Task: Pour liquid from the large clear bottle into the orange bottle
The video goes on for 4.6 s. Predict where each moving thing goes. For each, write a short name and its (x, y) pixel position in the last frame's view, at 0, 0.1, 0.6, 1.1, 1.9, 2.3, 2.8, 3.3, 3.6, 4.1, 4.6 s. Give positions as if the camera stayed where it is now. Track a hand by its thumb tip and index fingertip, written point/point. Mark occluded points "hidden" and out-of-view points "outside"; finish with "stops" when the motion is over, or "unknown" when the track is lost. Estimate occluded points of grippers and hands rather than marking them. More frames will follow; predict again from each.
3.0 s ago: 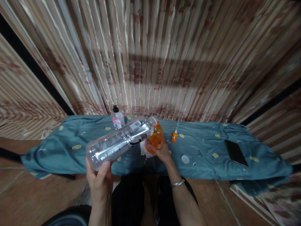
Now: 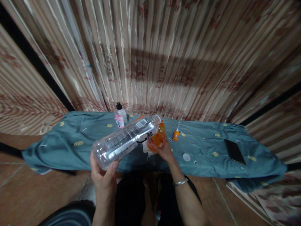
left hand: (117, 157)/(99, 144) (116, 157)/(97, 144) (116, 157)/(97, 145) (115, 157)/(96, 144) (117, 154)/(102, 144) (118, 155)/(101, 145) (118, 156)/(102, 149) stops

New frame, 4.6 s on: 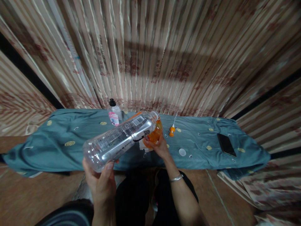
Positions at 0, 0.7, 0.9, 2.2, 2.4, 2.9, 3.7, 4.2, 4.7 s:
left hand: (113, 157)/(95, 150) (114, 158)/(94, 150) (115, 158)/(94, 149) (117, 157)/(93, 149) (117, 157)/(95, 150) (117, 157)/(96, 147) (117, 157)/(98, 150) (116, 157)/(102, 154) (117, 157)/(100, 151)

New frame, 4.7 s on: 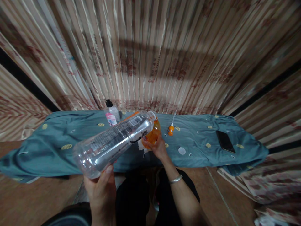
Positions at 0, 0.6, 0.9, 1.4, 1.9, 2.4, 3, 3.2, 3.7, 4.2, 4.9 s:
left hand: (114, 159)/(96, 154) (115, 160)/(98, 149) (115, 159)/(97, 149) (116, 159)/(99, 150) (115, 158)/(99, 149) (115, 158)/(98, 149) (116, 158)/(99, 149) (116, 159)/(99, 149) (114, 157)/(99, 149) (114, 157)/(98, 150) (112, 158)/(98, 151)

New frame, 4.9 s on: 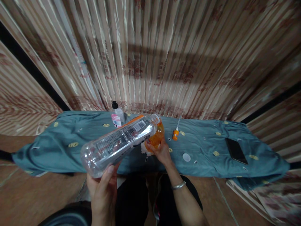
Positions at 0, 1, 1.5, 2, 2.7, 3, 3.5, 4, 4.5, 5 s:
left hand: (114, 159)/(102, 152) (114, 159)/(102, 149) (116, 158)/(100, 145) (115, 159)/(101, 147) (115, 160)/(100, 148) (116, 159)/(100, 147) (118, 159)/(104, 154) (115, 159)/(100, 148) (116, 159)/(101, 149) (117, 159)/(104, 152)

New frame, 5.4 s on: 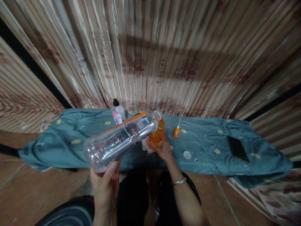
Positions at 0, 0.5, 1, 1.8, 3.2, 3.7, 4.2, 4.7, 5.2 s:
large clear plastic bottle: (122, 140) (123, 137) (124, 133) (126, 134) (123, 139) (121, 141) stops
left hand: (117, 155)/(104, 144) (117, 153)/(103, 140) (117, 151)/(105, 143) (109, 149)/(105, 142) (113, 153)/(107, 138) (115, 159)/(102, 142) unknown

